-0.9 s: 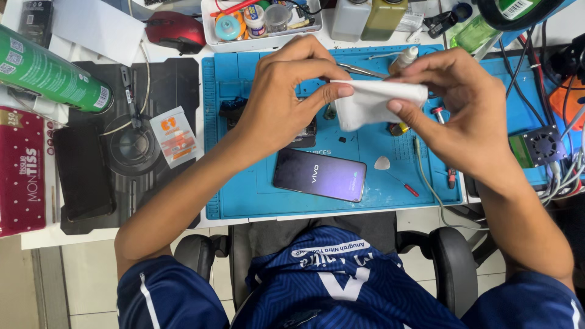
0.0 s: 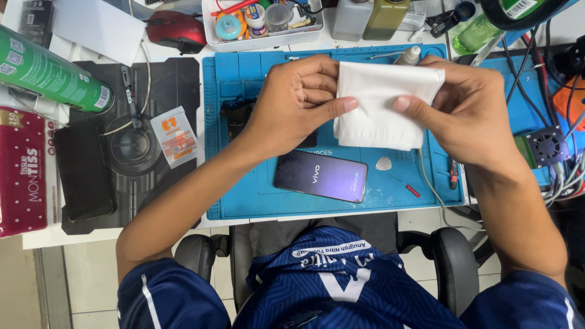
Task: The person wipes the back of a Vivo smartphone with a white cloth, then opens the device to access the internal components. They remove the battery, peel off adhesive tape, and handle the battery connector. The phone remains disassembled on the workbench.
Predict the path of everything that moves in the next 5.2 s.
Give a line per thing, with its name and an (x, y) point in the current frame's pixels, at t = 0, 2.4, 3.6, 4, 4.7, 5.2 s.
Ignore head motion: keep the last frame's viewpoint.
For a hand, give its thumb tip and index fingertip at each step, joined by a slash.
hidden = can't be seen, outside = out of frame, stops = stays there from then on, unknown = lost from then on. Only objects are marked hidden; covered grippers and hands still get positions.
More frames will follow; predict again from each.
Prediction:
white tissue cloth: (384, 104) outside (378, 1) outside (377, 184) (362, 194)
Vivo smartphone with open back: (321, 176) (318, 168) (318, 173) (345, 172) (331, 131) (316, 126)
left hand: (353, 103)/(352, 84) (285, 189)/(283, 125) (295, 203)/(288, 134) (347, 214)/(330, 136) (270, 106)/(319, 70) (246, 111)/(291, 70)
right hand: (397, 101)/(397, 89) (375, 2)/outside (376, 8)/outside outside (377, 197)/(374, 178) (350, 201)/(340, 189)

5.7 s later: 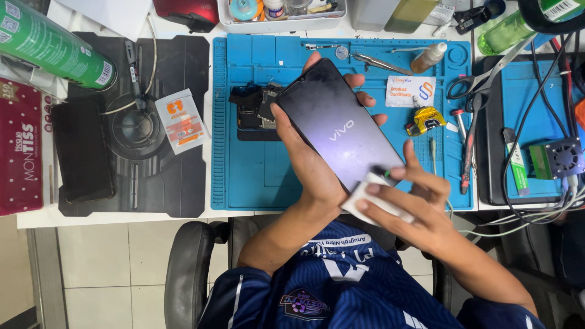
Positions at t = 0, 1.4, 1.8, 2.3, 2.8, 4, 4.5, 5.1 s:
white tissue cloth: (375, 201) (381, 201) (378, 201) (383, 203) (384, 189) (384, 198) (380, 204) (377, 208)
left hand: (271, 106)/(322, 67) (275, 105)/(324, 66) (273, 104)/(324, 60) (275, 103)/(327, 60) (274, 104)/(328, 64) (282, 102)/(334, 67) stops
right hand: (360, 212)/(358, 206) (359, 213)/(366, 211) (357, 209)/(362, 209) (358, 212)/(364, 211) (358, 202)/(368, 196) (365, 206)/(367, 202) stops

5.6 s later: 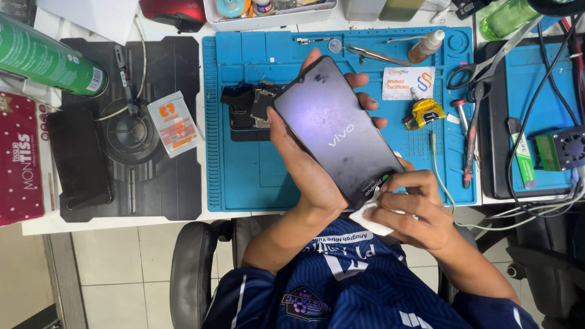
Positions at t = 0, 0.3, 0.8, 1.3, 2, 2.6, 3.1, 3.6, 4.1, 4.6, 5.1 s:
white tissue cloth: (375, 215) (378, 213) (378, 209) (374, 214) (414, 197) (383, 205) (386, 215) (385, 210) (388, 210) (374, 198) (369, 161)
Vivo smartphone with open back: (338, 133) (339, 135) (341, 134) (339, 131) (331, 127) (331, 131) (332, 133) (332, 134) (331, 135) (330, 137) (349, 159)
left hand: (263, 110)/(321, 66) (263, 115)/(320, 68) (265, 113)/(322, 67) (264, 112)/(320, 65) (254, 108)/(311, 63) (250, 119)/(302, 69) (251, 123)/(300, 74) (248, 128)/(296, 76) (249, 130)/(294, 76) (252, 127)/(301, 76) (295, 110)/(363, 98)
right hand: (359, 216)/(366, 211) (361, 221)/(367, 216) (362, 218)/(366, 213) (364, 216)/(368, 212) (384, 192)/(397, 190) (359, 207)/(366, 208) (361, 215)/(373, 216) (361, 213)/(368, 214) (359, 212)/(368, 213) (354, 224)/(359, 199) (353, 247)/(340, 149)

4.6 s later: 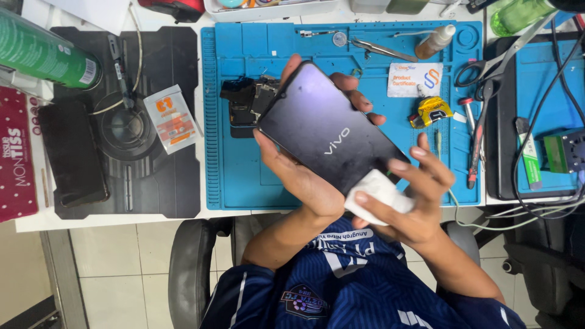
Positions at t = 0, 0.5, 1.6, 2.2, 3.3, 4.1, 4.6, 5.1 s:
white tissue cloth: (377, 198) (375, 162) (362, 146) (374, 139) (330, 151) (307, 95) (149, 60) (149, 60)
Vivo smartphone with open back: (334, 137) (353, 160) (329, 168) (325, 172) (317, 165) (197, 166) (199, 170) (299, 162)
left hand: (251, 127)/(304, 72) (297, 108)/(369, 95) (292, 110)/(355, 107) (287, 111)/(350, 106) (279, 105)/(338, 97) (123, 166)/(153, 109) (135, 209)/(140, 128) (207, 197)/(239, 83)
right hand: (356, 225)/(362, 199) (356, 252)/(344, 150) (367, 220)/(350, 148) (367, 184)/(352, 144) (323, 188)/(295, 163) (319, 117)/(305, 101) (202, 135)/(187, 56) (322, 203)/(385, 142)

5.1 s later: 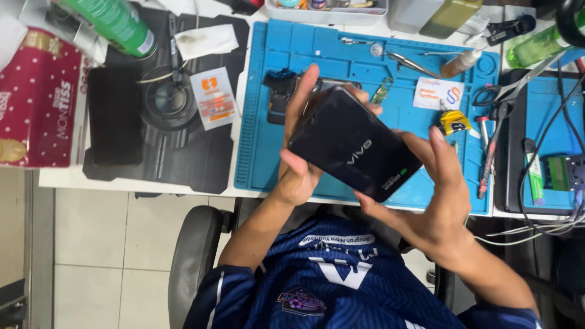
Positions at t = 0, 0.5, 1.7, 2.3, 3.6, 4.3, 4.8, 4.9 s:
Vivo smartphone with open back: (356, 146) (395, 143) (365, 170) (352, 169) (356, 177) (356, 175) stops
left hand: (279, 161)/(312, 75) (382, 148)/(349, 78) (338, 191)/(350, 121) (336, 190)/(328, 135) (331, 196)/(319, 159) (331, 198)/(319, 160) (330, 194)/(331, 150) (335, 195)/(335, 164)
right hand: (358, 194)/(440, 133) (381, 188)/(493, 147) (417, 147)/(377, 161) (360, 170)/(341, 156) (355, 166)/(341, 158) (365, 156)/(325, 151) (391, 167)/(383, 157) (389, 182)/(382, 170)

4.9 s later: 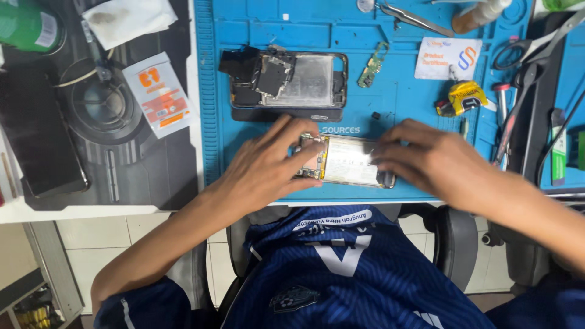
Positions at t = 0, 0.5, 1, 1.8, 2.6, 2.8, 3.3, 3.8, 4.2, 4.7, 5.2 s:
strip of clear adhesive tape: hidden hidden hidden hidden hidden hidden hidden hidden (359, 140) (535, 113) hidden
left hand: (318, 188)/(317, 149) (321, 192)/(333, 180) (332, 188)/(331, 182) (327, 198)/(336, 191) (328, 200)/(340, 192) (329, 200)/(338, 192) (325, 196)/(337, 189) (333, 174)/(352, 165) (349, 142)/(344, 138) (337, 147)/(334, 144) (348, 138)/(339, 133)
right hand: (381, 174)/(373, 159) (384, 189)/(390, 173) (348, 191)/(352, 179) (398, 160)/(388, 147) (390, 157)/(383, 144) (391, 156)/(384, 145) (381, 146)/(383, 138) (376, 141)/(374, 133) (380, 134)/(377, 130) (530, 126)/(540, 113) (431, 156)/(428, 144)

